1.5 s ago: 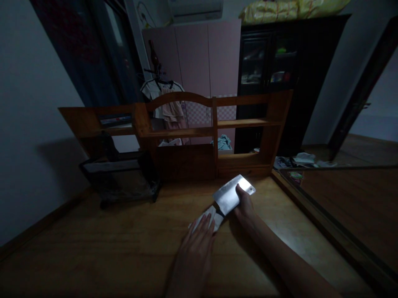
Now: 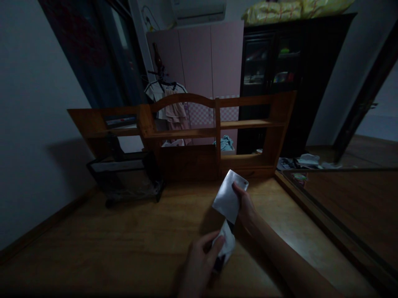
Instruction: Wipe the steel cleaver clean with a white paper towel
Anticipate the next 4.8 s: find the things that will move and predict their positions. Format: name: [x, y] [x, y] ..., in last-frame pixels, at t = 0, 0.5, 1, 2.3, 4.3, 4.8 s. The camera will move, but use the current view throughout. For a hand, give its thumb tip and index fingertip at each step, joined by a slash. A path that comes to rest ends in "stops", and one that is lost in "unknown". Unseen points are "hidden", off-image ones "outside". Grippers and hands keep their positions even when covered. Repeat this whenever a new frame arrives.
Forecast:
white paper towel: [225, 241] [226, 237] [213, 243] [210, 248] [213, 238] [214, 238]
left hand: [223, 236]/[226, 233] [226, 230]/[227, 229] [213, 243]/[211, 235] [206, 246]/[206, 234] [211, 255]/[214, 237] [212, 256]/[213, 238]

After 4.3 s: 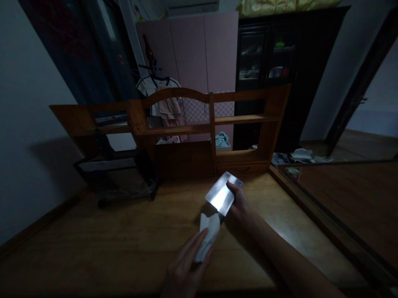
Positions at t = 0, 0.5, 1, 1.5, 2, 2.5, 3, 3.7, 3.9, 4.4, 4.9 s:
white paper towel: [208, 233] [208, 234] [211, 237] [226, 252] [225, 248] [218, 227] [216, 226] [218, 232] [217, 231] [204, 242] [196, 237]
left hand: [206, 250]/[208, 232] [207, 251]/[208, 233] [210, 258]/[213, 237] [209, 271]/[224, 260] [209, 266]/[219, 254] [213, 236]/[219, 222] [211, 225]/[215, 223] [219, 225]/[219, 224] [223, 225]/[222, 224] [209, 238]/[206, 232] [199, 231]/[195, 225]
right hand: [226, 183]/[222, 184] [226, 183]/[223, 185] [226, 184]/[222, 185] [224, 184]/[220, 186] [224, 184]/[221, 186] [227, 182]/[222, 183] [230, 181]/[227, 181] [228, 180]/[224, 181] [229, 180]/[225, 181] [231, 179]/[227, 179] [234, 178]/[229, 176]

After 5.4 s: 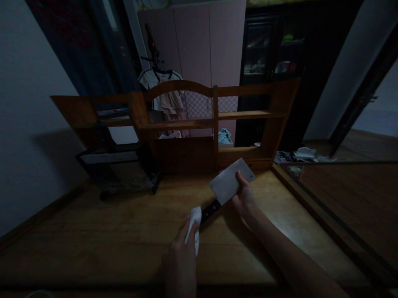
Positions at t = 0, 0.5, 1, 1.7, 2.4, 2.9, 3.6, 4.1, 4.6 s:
steel cleaver with black handle: [226, 186] [231, 183] [228, 187] [223, 192] [227, 188] [228, 185] [244, 193] [252, 200] [249, 195]
white paper towel: [194, 228] [195, 228] [193, 222] [215, 222] [209, 226] [203, 226] [226, 240] [238, 221] [230, 241]
left hand: [196, 226]/[194, 220] [195, 235]/[193, 221] [182, 218]/[188, 217] [216, 213]/[218, 213] [212, 218]/[210, 216] [199, 226]/[197, 216] [216, 240]/[220, 230] [233, 223]/[240, 209] [220, 245]/[228, 231]
right hand: [238, 172]/[229, 170] [243, 170]/[238, 167] [236, 171]/[230, 169] [230, 174]/[222, 173] [235, 172]/[229, 170] [237, 171]/[231, 169] [248, 170]/[243, 177] [238, 179]/[245, 182] [239, 180]/[245, 185]

